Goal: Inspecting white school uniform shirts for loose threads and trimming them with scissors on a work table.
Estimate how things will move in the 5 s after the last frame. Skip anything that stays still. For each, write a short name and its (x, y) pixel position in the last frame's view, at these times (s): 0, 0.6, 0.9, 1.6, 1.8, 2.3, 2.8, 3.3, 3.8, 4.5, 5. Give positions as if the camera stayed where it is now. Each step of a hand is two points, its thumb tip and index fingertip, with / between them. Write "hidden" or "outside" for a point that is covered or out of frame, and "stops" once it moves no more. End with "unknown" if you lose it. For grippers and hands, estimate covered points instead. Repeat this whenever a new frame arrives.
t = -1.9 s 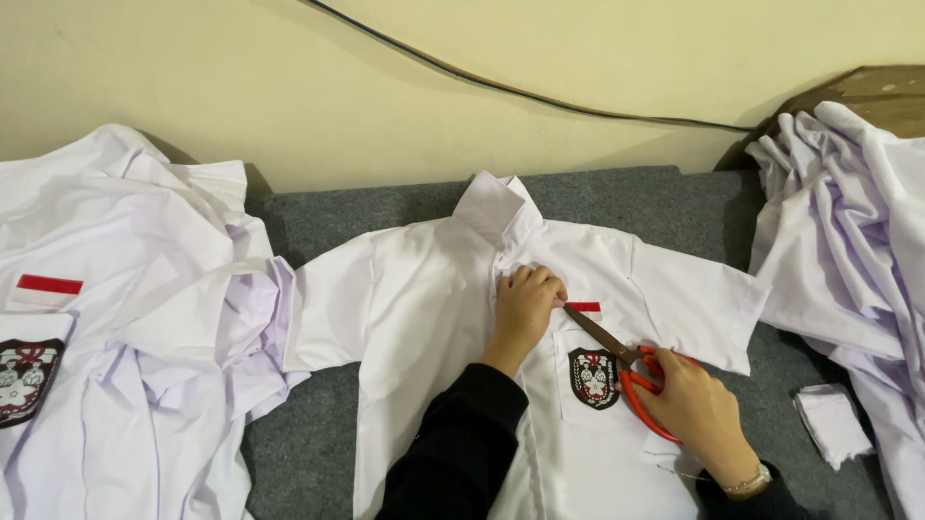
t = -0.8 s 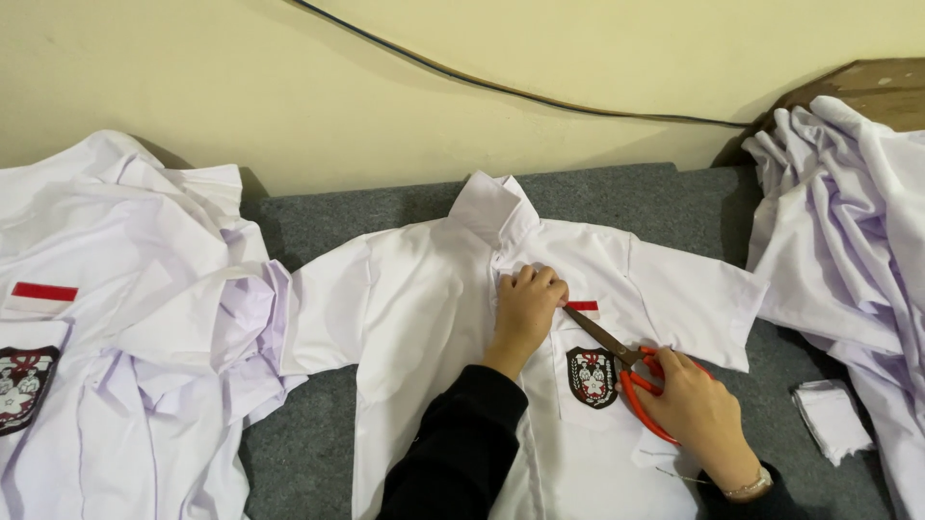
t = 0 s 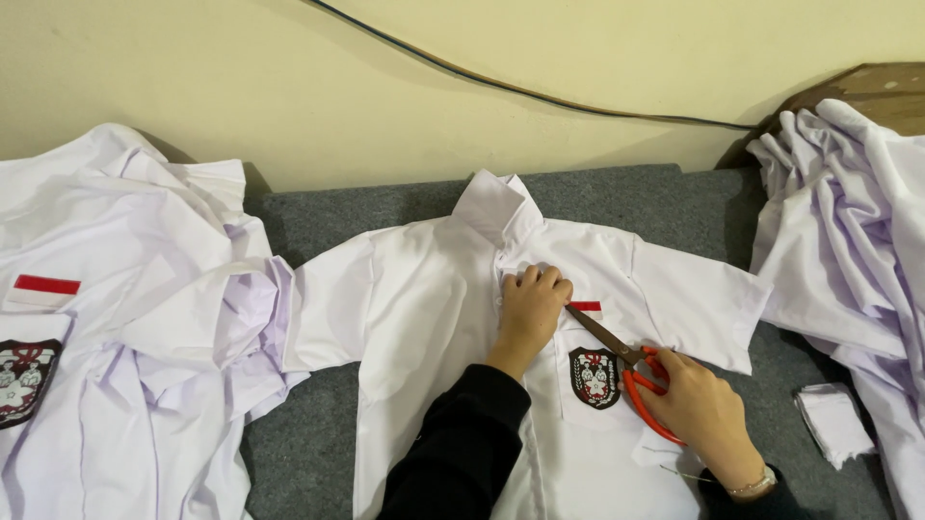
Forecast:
red-handled scissors: (633, 361) (633, 359) (632, 362) (633, 362) (632, 361) (632, 362) (634, 361) (633, 360) (630, 358) (626, 356) (651, 335)
left hand: (543, 300)/(561, 301) (547, 297)/(562, 300) (547, 300)/(562, 299) (543, 298)/(561, 298) (543, 296)/(563, 300) (562, 297)/(563, 302) (552, 300)/(561, 302) (553, 300)/(561, 301) (552, 299)/(561, 301) (541, 297)/(562, 299) (566, 302)/(565, 296)
right hand: (624, 380)/(648, 359) (629, 382)/(658, 375) (624, 382)/(650, 358) (623, 382)/(651, 366) (621, 380)/(647, 356) (623, 381)/(649, 356) (623, 381)/(658, 370) (623, 380)/(651, 360) (623, 379)/(645, 354) (626, 379)/(645, 359) (642, 349)/(677, 367)

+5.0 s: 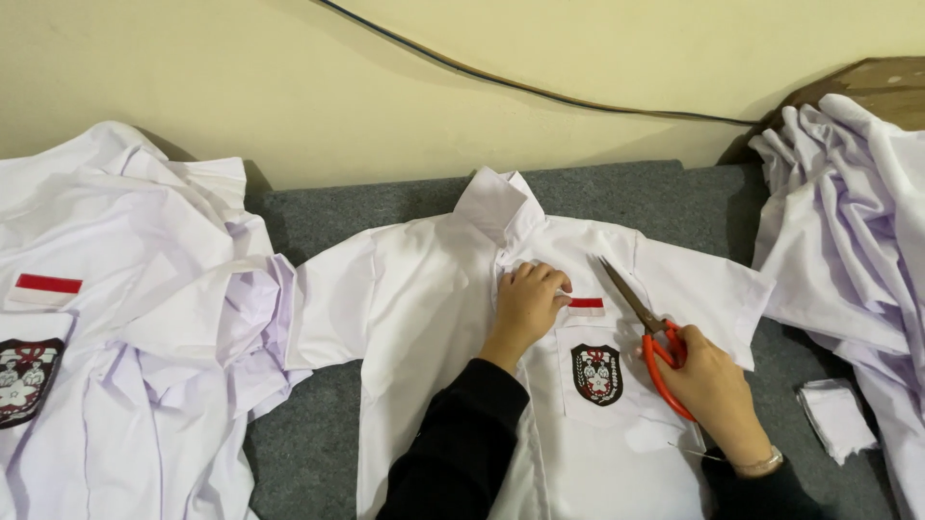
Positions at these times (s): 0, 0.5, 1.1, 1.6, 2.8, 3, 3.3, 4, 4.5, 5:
red-handled scissors: (653, 331) (701, 250) (699, 235) stops
white school uniform shirt: (517, 352) (524, 355) (534, 376) (530, 409) (533, 434) (527, 441) (528, 457) (529, 473) (534, 468) (534, 461)
left hand: (568, 298)/(566, 292) (564, 287)/(558, 291) (500, 263)/(505, 242) (367, 440)/(345, 434) (347, 515)/outside outside outside (308, 408)/(274, 404) (248, 464)/(205, 464) (484, 356)/(486, 325)
right hand: (644, 344)/(678, 362) (690, 261)/(719, 269) (684, 243)/(716, 247) (671, 385)/(687, 399) (730, 428)/(724, 434) (710, 468)/(709, 477) outside (739, 368)/(785, 347) (793, 373)/(802, 373) (529, 353)/(531, 320)

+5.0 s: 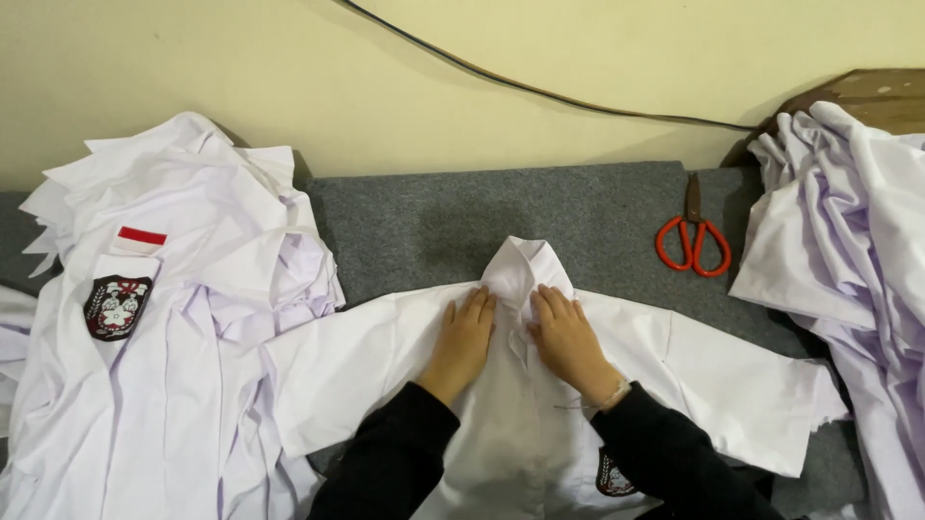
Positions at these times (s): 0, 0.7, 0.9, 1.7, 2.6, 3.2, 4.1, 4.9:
white school uniform shirt: (528, 402) (528, 394) (529, 389) (528, 390) (520, 389) (525, 392) (538, 388) (544, 380)
left hand: (491, 324)/(494, 297) (486, 290)/(478, 280) (488, 275)/(483, 272) (419, 305)/(419, 288) (398, 305)/(393, 297) (433, 291)/(426, 287) (557, 257)/(536, 234) (539, 240)/(543, 247)
right hand: (531, 325)/(534, 297) (561, 296)/(573, 283) (563, 282)/(574, 276) (555, 244)/(558, 250) (503, 254)/(519, 256) (504, 255)/(518, 258) (625, 301)/(629, 303) (659, 313)/(670, 319)

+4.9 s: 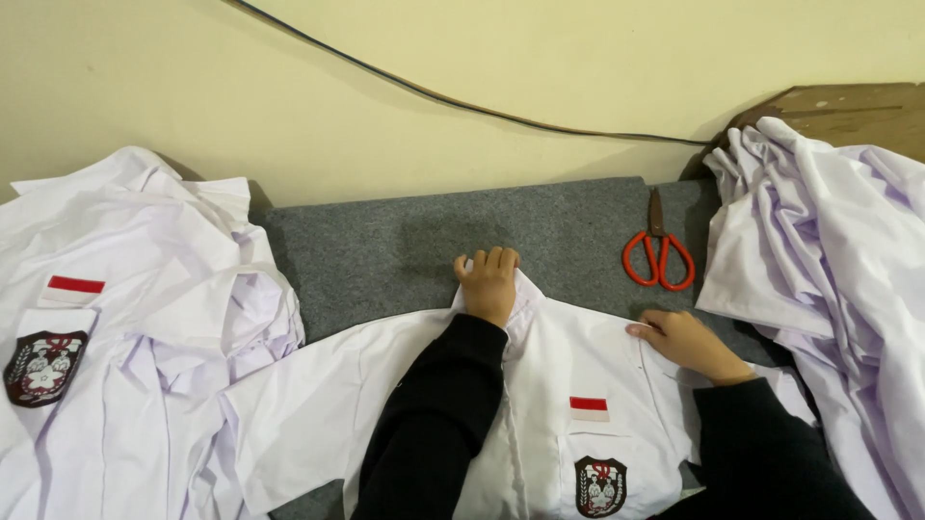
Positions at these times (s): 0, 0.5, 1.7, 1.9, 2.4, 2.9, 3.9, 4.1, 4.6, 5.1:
left hand: (507, 261)/(511, 268) (501, 253)/(512, 263) (610, 403)/(605, 340) (609, 403)/(606, 340) (609, 402)/(606, 340) (611, 399)/(605, 341) (595, 358)/(604, 342) (505, 294)/(504, 270) (457, 294)/(441, 302) (490, 311)/(470, 311)
right hand: (629, 329)/(640, 334) (718, 359)/(732, 354) (640, 371)/(640, 364) (644, 368)/(646, 365) (629, 360)/(631, 356) (652, 310)/(649, 317) (600, 216)/(604, 223) (560, 296)/(563, 267) (516, 296)/(530, 289) (515, 297)/(528, 278)

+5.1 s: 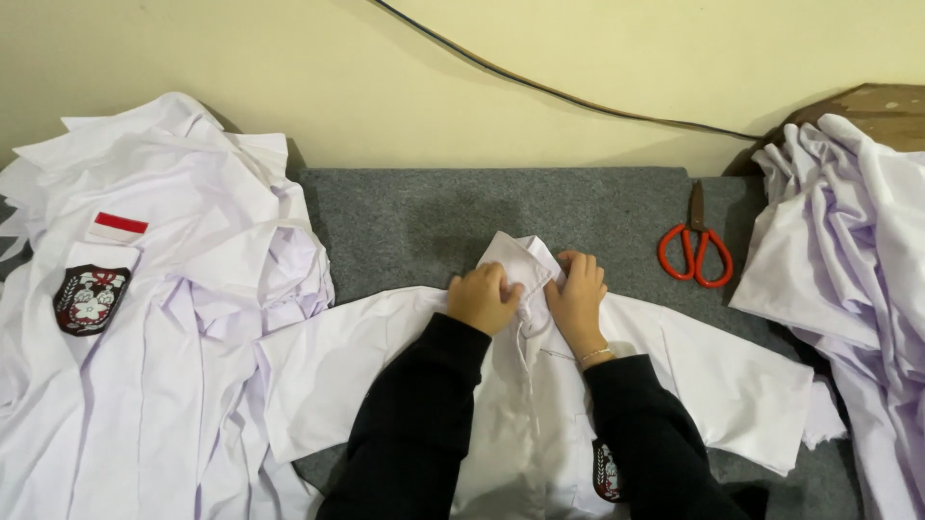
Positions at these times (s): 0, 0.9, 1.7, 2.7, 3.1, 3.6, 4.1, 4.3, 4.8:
left hand: (522, 290)/(501, 289) (517, 315)/(509, 313) (514, 305)/(506, 309) (482, 264)/(484, 239) (520, 295)/(518, 282) (526, 332)/(519, 324) (525, 330)/(521, 324) (527, 329)/(524, 324) (531, 327)/(530, 305)
right hand: (547, 280)/(562, 262) (517, 331)/(537, 323) (520, 319)/(530, 316) (575, 283)/(587, 259) (563, 279)/(574, 270) (546, 326)/(548, 323) (536, 333)/(543, 325) (533, 340)/(529, 324) (539, 328)/(546, 324)

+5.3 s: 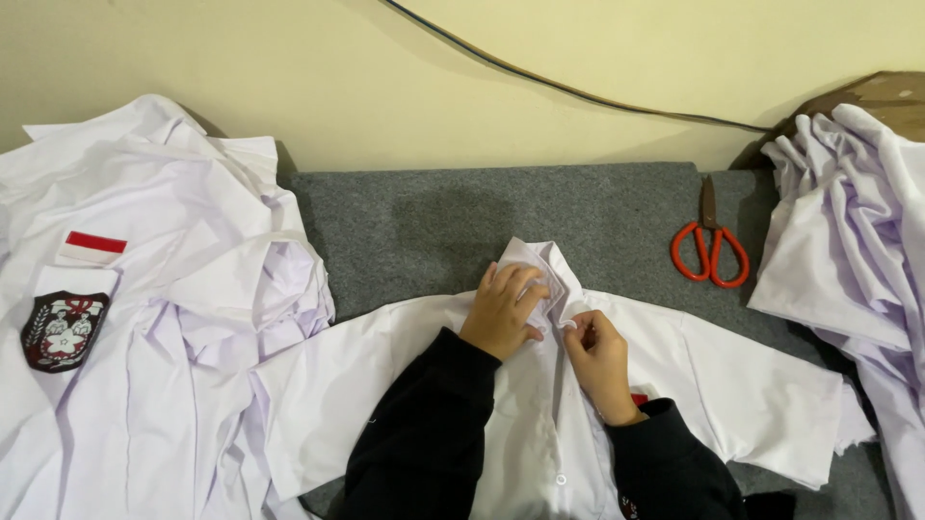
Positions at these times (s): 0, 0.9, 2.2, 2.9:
left hand: (546, 342)/(547, 293) (539, 336)/(531, 328) (495, 244)/(482, 252) (502, 256)/(494, 271)
right hand: (570, 330)/(573, 329) (575, 331)/(589, 309) (572, 254)/(572, 261) (594, 258)/(581, 270)

